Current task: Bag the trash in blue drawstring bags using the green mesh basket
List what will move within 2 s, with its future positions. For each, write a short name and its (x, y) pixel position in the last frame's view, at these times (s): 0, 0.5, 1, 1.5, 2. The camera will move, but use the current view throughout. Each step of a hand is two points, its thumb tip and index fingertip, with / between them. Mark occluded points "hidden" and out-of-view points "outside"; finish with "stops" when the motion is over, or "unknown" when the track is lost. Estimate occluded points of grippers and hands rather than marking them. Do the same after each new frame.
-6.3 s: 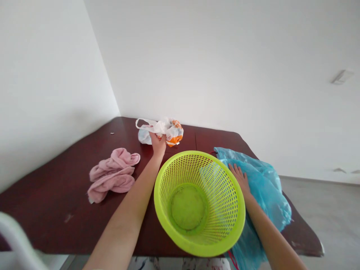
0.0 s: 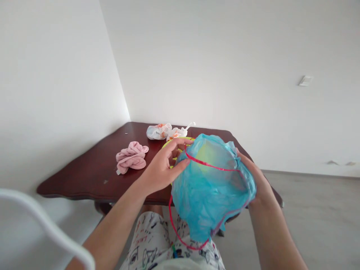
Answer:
blue drawstring trash bag: (210, 187) (201, 212) (209, 190) (191, 202) (190, 180)
left hand: (190, 161)/(192, 143) (183, 173)/(209, 143) (175, 157)/(195, 145) (181, 153)/(209, 140) (167, 147)/(187, 142)
right hand: (233, 148)/(227, 155) (217, 180)/(213, 157) unknown

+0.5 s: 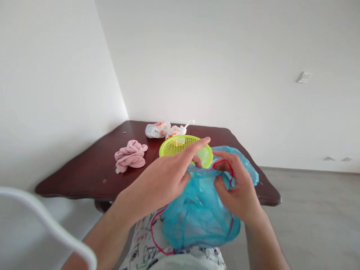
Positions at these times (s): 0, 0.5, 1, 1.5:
blue drawstring trash bag: (200, 208) (208, 186) (190, 199) (189, 177)
left hand: (182, 170)/(208, 140) (173, 154)/(194, 142) (180, 150)/(208, 137) (166, 144)/(186, 140)

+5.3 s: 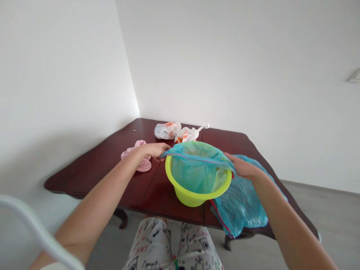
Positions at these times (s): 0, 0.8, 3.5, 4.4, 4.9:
crumpled white and orange plastic bag: (167, 130) (167, 130) (167, 130) (179, 119) (182, 116)
left hand: (173, 157)/(173, 154) (164, 173)/(167, 172) (185, 144)/(189, 145) unknown
right hand: (219, 165)/(218, 158) (229, 184)/(232, 176) (194, 144)/(197, 152) (222, 197)/(222, 186) (222, 196)/(222, 186)

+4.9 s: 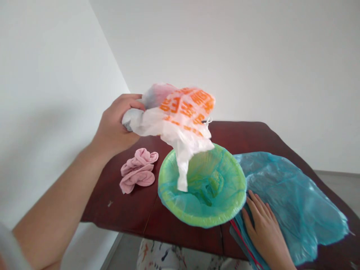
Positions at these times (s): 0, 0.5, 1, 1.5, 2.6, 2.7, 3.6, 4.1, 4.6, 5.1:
blue drawstring trash bag: (202, 187) (202, 187) (202, 187) (202, 187) (197, 185) (196, 185) (200, 175) (200, 163) (203, 171) (206, 182)
crumpled white and orange plastic bag: (174, 120) (199, 189) (199, 190) (195, 183) (195, 183) (195, 183) hidden hidden hidden hidden
left hand: (155, 127)/(145, 114) (194, 179)/(203, 180) (196, 191)/(211, 187) (160, 212)/(157, 209) (188, 219)/(194, 223) (185, 212)/(188, 217) (172, 145)/(170, 152) (159, 123)/(166, 124) (134, 137)/(147, 133) (135, 149)/(126, 146)
right hand: (244, 211)/(242, 196) (244, 210)/(243, 196) (245, 209)/(242, 195) (255, 203)/(253, 194) (217, 222)/(206, 217) (222, 220)/(210, 215) (231, 162)/(238, 164) (239, 116)/(233, 123) (296, 117)/(268, 132) unknown

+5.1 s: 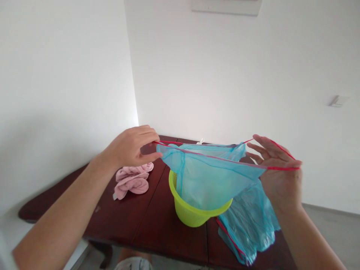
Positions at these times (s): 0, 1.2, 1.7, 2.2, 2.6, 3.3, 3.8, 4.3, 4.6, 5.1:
blue drawstring trash bag: (208, 174) (205, 174) (204, 192) (201, 189) (204, 187) (205, 188) (208, 200) (209, 185) (201, 192) (201, 168)
left hand: (161, 150)/(156, 147) (197, 102)/(200, 94) (262, 175)/(235, 161) (225, 131)/(219, 156) (208, 128)/(225, 138) (215, 236)/(227, 152) outside/(267, 163) outside/(215, 217) (217, 260)/(204, 198) (166, 194)/(170, 176)
right hand: (298, 159)/(263, 141) (252, 120)/(249, 98) (234, 126)/(220, 126) (223, 146)/(225, 165) (261, 128)/(248, 154) (238, 163)/(213, 156) (221, 152)/(211, 162) (212, 149)/(210, 158) (206, 180)/(195, 175) (216, 142)/(218, 133)

